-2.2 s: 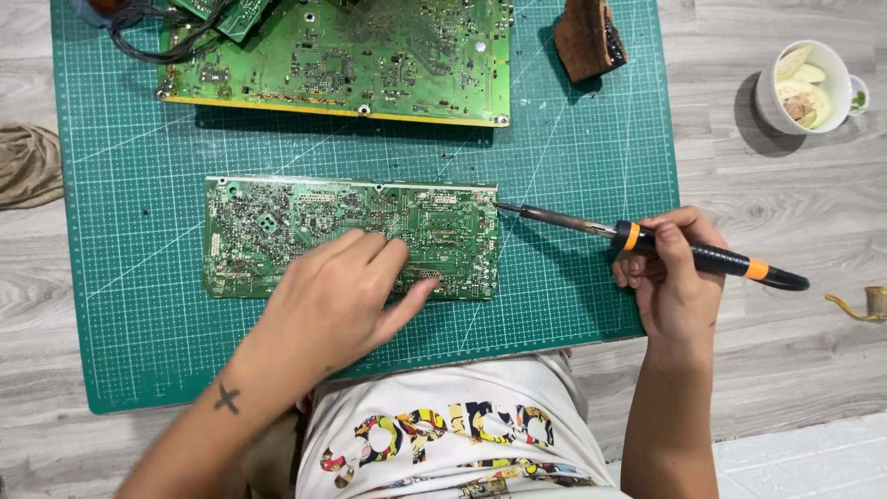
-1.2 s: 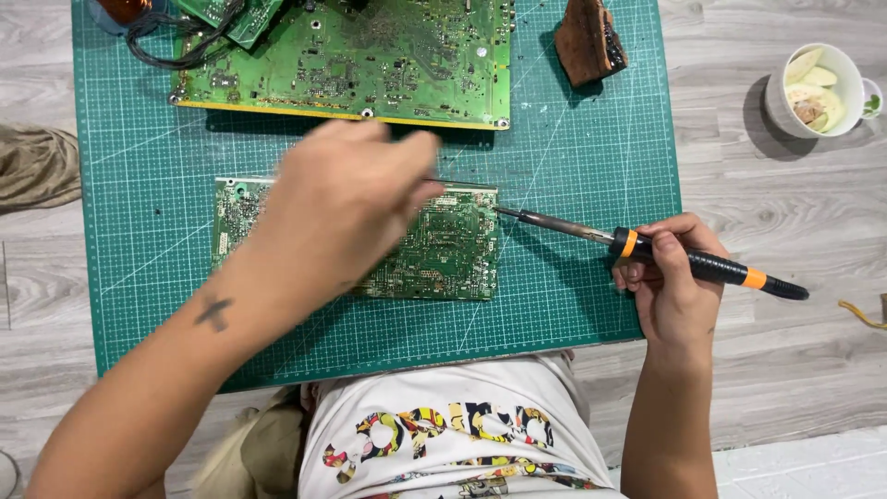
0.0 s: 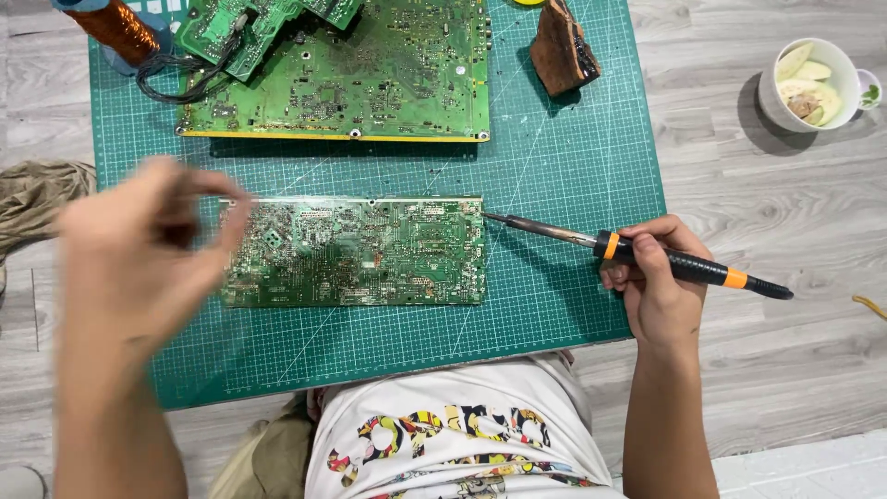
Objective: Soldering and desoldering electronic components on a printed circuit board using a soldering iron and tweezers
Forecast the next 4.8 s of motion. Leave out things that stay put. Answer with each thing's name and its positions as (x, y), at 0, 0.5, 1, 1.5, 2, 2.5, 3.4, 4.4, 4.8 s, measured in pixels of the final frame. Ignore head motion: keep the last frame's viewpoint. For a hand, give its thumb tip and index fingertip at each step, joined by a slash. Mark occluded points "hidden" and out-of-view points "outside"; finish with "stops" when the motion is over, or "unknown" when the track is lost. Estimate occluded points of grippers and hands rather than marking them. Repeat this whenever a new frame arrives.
black and orange soldering iron: (613, 245) (607, 248) (604, 248) (607, 252) (607, 253) (606, 250) (613, 289) (602, 288) (603, 287)
narrow green circuit board with silver edge: (352, 252) (352, 252) (352, 252) (352, 252) (352, 252) (352, 252) (334, 253) stops
metal tweezers: (236, 201) (370, 250) (429, 238) (425, 239) (412, 229) (400, 218) (375, 260) (261, 314) (261, 313)
left hand: (246, 202)/(223, 200) (392, 305)/(340, 257) (397, 313)/(404, 229) (397, 315)/(404, 228) (406, 301)/(396, 222) (419, 273)/(394, 207) (371, 311)/(356, 269) (300, 302)/(269, 330) (298, 301)/(271, 328)
right hand: (639, 235)/(632, 239) (637, 237)/(628, 241) (631, 239)/(624, 240) (634, 241)/(627, 246) (633, 243)/(627, 247) (634, 241)/(627, 243) (641, 274)/(626, 276) (629, 275)/(616, 274) (629, 272)/(618, 274)

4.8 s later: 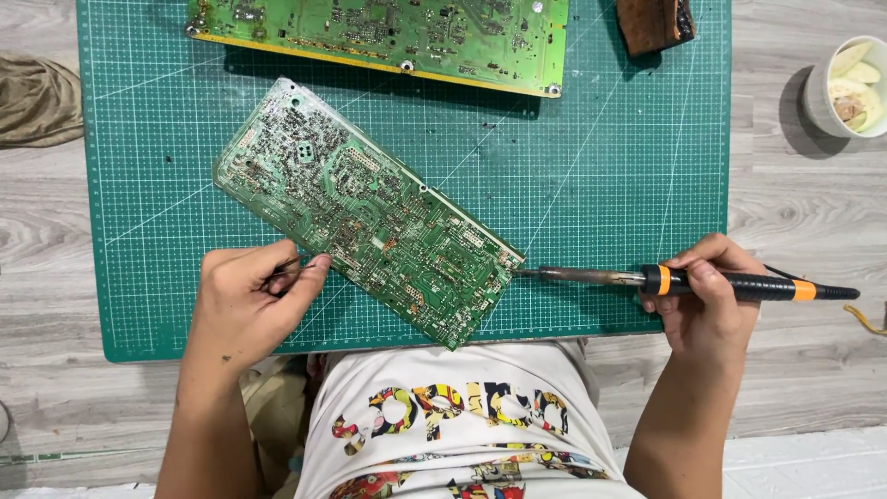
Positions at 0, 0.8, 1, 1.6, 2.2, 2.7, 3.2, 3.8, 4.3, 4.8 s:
black and orange soldering iron: (665, 280) (666, 280) (665, 276) (665, 277) (687, 264) (685, 267) (688, 260) (692, 270) (695, 272) (700, 263)
metal tweezers: (277, 276) (282, 270) (281, 270) (280, 269) (340, 299) (385, 322) (436, 319) (429, 313) (436, 312) (440, 314)
left hand: (322, 264)/(289, 294) (320, 262)/(286, 293) (320, 262)/(286, 292) (318, 260)/(285, 293) (326, 298)/(296, 308) (393, 316)/(379, 332) (433, 309)/(426, 321) (438, 316)/(418, 322) (442, 319)/(416, 331) (447, 320)/(424, 326)
right hand: (700, 268)/(687, 269) (702, 267)/(692, 268) (699, 264)/(688, 264) (699, 265)/(688, 265) (729, 261)/(712, 252) (725, 262)/(704, 255) (725, 260)/(710, 249) (721, 275)/(719, 258) (724, 274)/(722, 264) (734, 266)/(731, 256)

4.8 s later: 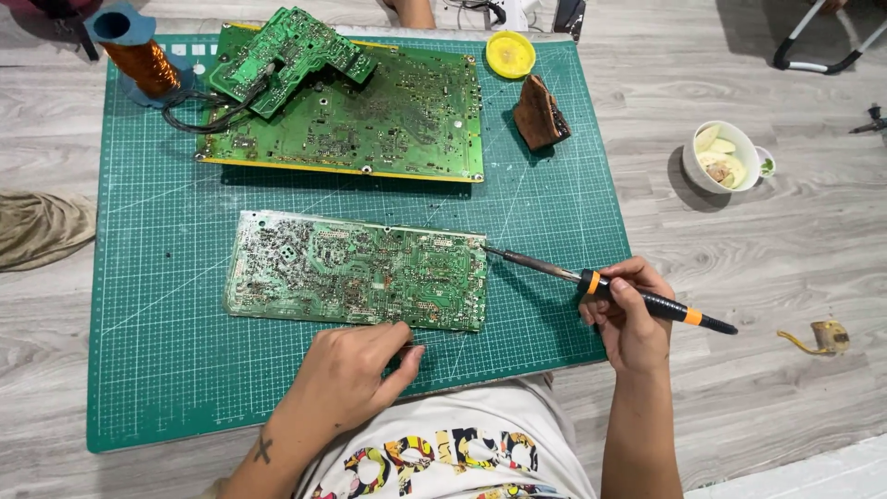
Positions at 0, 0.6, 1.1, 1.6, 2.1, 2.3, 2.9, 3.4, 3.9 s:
black and orange soldering iron: (595, 283) (594, 287) (593, 287) (617, 278) (597, 275) (597, 276) (596, 273) (596, 271) (602, 268)
metal tweezers: (407, 345) (408, 343) (409, 342) (431, 294) (453, 247) (450, 251) (452, 252) (452, 237) (444, 232)
left hand: (413, 350)/(395, 357) (413, 349)/(395, 358) (414, 350)/(394, 357) (418, 330)/(409, 329) (438, 247)/(431, 242) (436, 245)/(429, 237) (446, 253)/(438, 242) (441, 240)/(434, 239) (433, 233)/(428, 232)
right hand: (616, 281)/(612, 274) (613, 283)/(608, 279) (617, 282)/(608, 278) (644, 268)/(627, 263) (626, 267)/(609, 267) (624, 266)/(609, 265) (632, 259)/(607, 264) (634, 260)/(609, 263) (640, 259)/(614, 259)

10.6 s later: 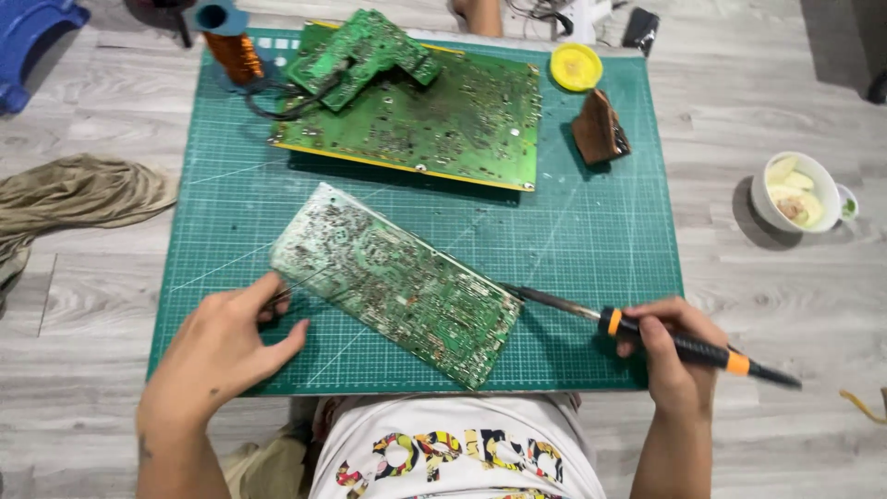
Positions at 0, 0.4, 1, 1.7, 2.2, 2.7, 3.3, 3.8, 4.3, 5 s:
black and orange soldering iron: (617, 323) (592, 363) (575, 377) (568, 373) (561, 335) (686, 228) (657, 190) (652, 197) stops
narrow green circuit board with silver edge: (398, 287) (410, 298) (404, 313) (441, 314) (449, 285) (448, 275) stops
metal tweezers: (288, 288) (340, 261) (343, 251) (436, 222) (379, 231) (314, 241) (300, 249) stops
left hand: (299, 331)/(273, 314) (314, 272)/(302, 253) (335, 267)/(315, 269) (414, 229)/(398, 216) (439, 188)/(444, 181) (294, 261)/(294, 237) (214, 278)/(174, 236) (222, 273)/(173, 226) (213, 271)/(171, 230) (248, 334)/(245, 319)
right hand: (645, 322)/(632, 318) (600, 380)/(602, 367) (594, 389)/(589, 380) (591, 375)/(583, 370) (581, 341)/(571, 321) (736, 225)/(712, 224) (703, 221)/(671, 203) (672, 231)/(619, 209) (642, 238)/(690, 205) (613, 414)/(651, 416)

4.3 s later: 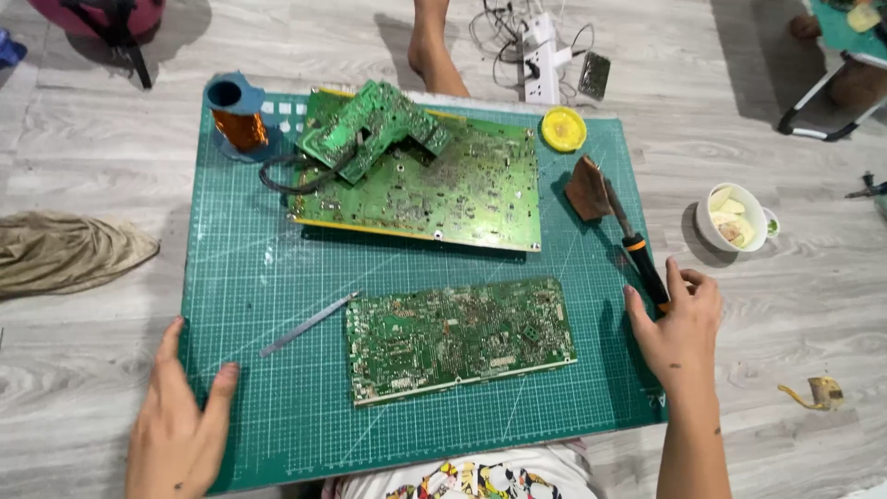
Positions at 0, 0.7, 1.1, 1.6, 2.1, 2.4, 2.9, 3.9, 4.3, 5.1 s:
black and orange soldering iron: (635, 244) (635, 244) (635, 244) (635, 244) (635, 244) (635, 244) (624, 241) (704, 211) (703, 201) (703, 179)
metal tweezers: (309, 323) (309, 323) (309, 323) (309, 323) (309, 323) (309, 323) (304, 312) (293, 300) (293, 294) (303, 307)
left hand: (225, 370)/(171, 328) (235, 396)/(228, 378) (268, 439)/(259, 423) (281, 449)/(271, 436) (140, 392)/(146, 387) (101, 337)/(116, 331) (304, 335)/(298, 313) (288, 322)/(287, 309) (286, 318)/(288, 301) (305, 326)/(309, 308)
right hand: (630, 292)/(669, 261) (593, 421)/(627, 419) (557, 479)/(598, 457) (554, 447)/(583, 421) (683, 422)/(659, 432) (741, 354)/(755, 340) (643, 271)/(651, 264) (734, 235)/(747, 211) (748, 207)/(747, 191) (757, 179)/(805, 183)

